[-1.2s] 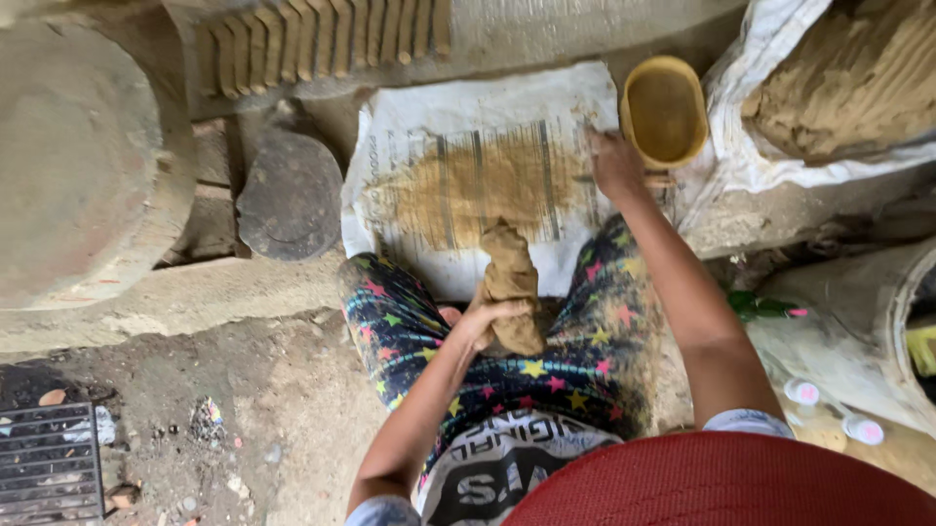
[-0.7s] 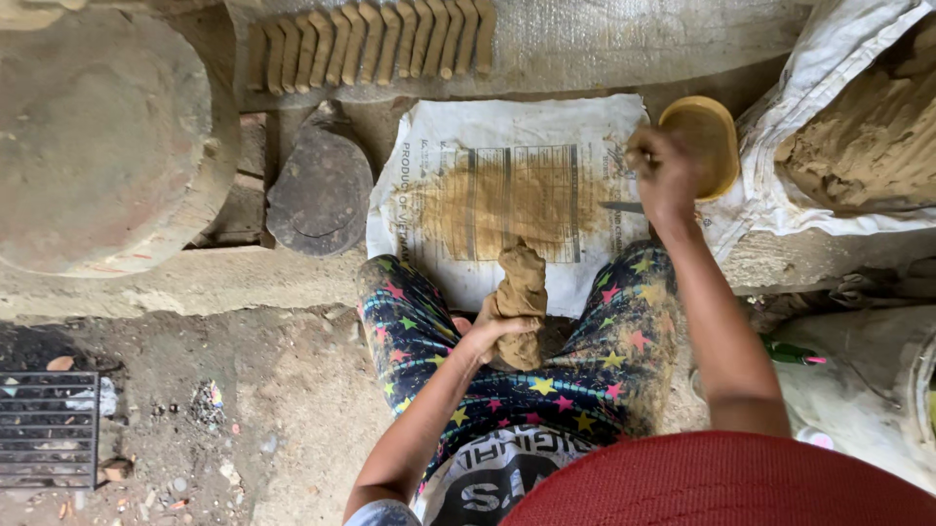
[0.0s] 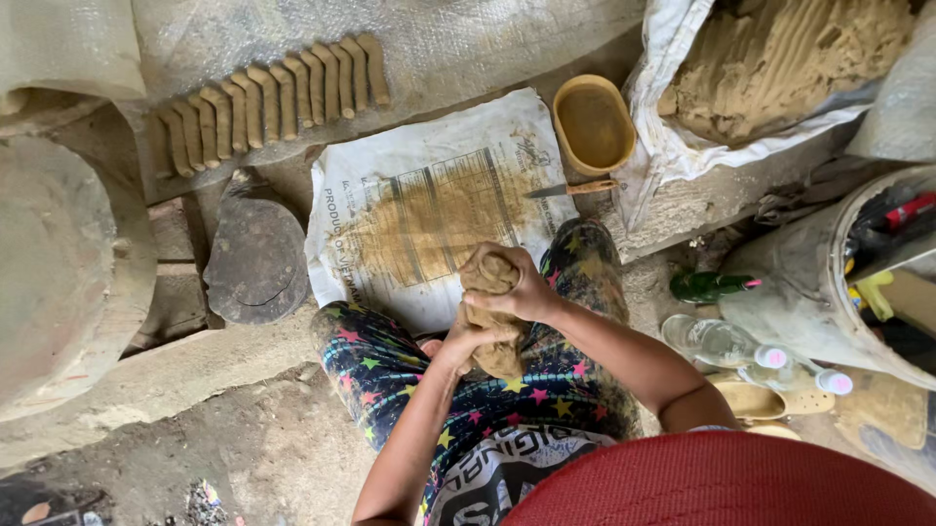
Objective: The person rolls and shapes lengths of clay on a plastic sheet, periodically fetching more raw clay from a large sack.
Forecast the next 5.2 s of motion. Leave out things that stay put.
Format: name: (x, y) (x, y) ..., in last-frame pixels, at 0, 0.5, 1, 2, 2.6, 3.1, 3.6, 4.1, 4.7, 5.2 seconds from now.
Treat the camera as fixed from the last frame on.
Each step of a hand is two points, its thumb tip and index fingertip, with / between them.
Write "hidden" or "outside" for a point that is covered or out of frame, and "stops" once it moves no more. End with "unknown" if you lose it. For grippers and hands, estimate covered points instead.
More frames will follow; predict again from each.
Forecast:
large lump of brown clay: (493, 311) (505, 332) (512, 328) (523, 273) (531, 260) (526, 291) (514, 298) (520, 250) (512, 287) (500, 303)
left hand: (512, 339)/(510, 303) (507, 348)/(517, 303) (518, 345)/(519, 296) (530, 338)/(524, 303) (534, 318)/(481, 247) (542, 342)/(543, 308) (539, 341)/(539, 314) (546, 325)/(504, 255) (496, 286)/(531, 290) (519, 331)/(516, 269)
right hand: (466, 303)/(466, 277) (490, 294)/(471, 283) (492, 308)/(491, 287) (518, 237)/(520, 218) (541, 211)/(540, 200) (503, 256)/(508, 232) (488, 274)/(490, 249) (506, 212)/(518, 190) (487, 241)/(502, 227) (488, 301)/(473, 208)

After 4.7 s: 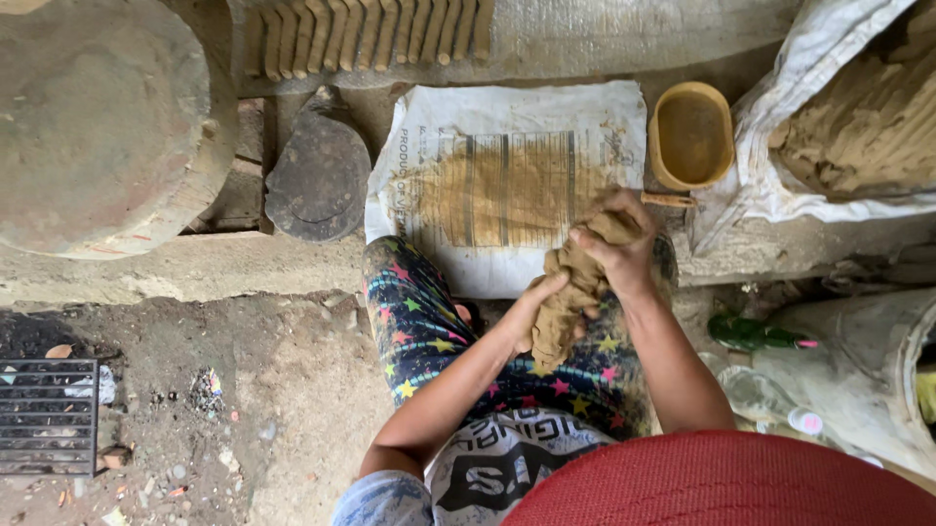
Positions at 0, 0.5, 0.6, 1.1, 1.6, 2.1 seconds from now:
large lump of brown clay: (578, 281) (567, 292) (570, 294) (570, 290) (581, 315) (578, 297)
left hand: (559, 276)/(588, 290) (578, 326)/(585, 264) (583, 335)/(590, 275) (586, 333)/(579, 265) (589, 342)/(598, 299) (599, 316)/(594, 261)
right hand: (573, 228)/(593, 218) (560, 287)/(576, 189) (588, 301)/(571, 212) (569, 252)/(597, 225) (602, 303)/(574, 273) (600, 243)/(608, 243)

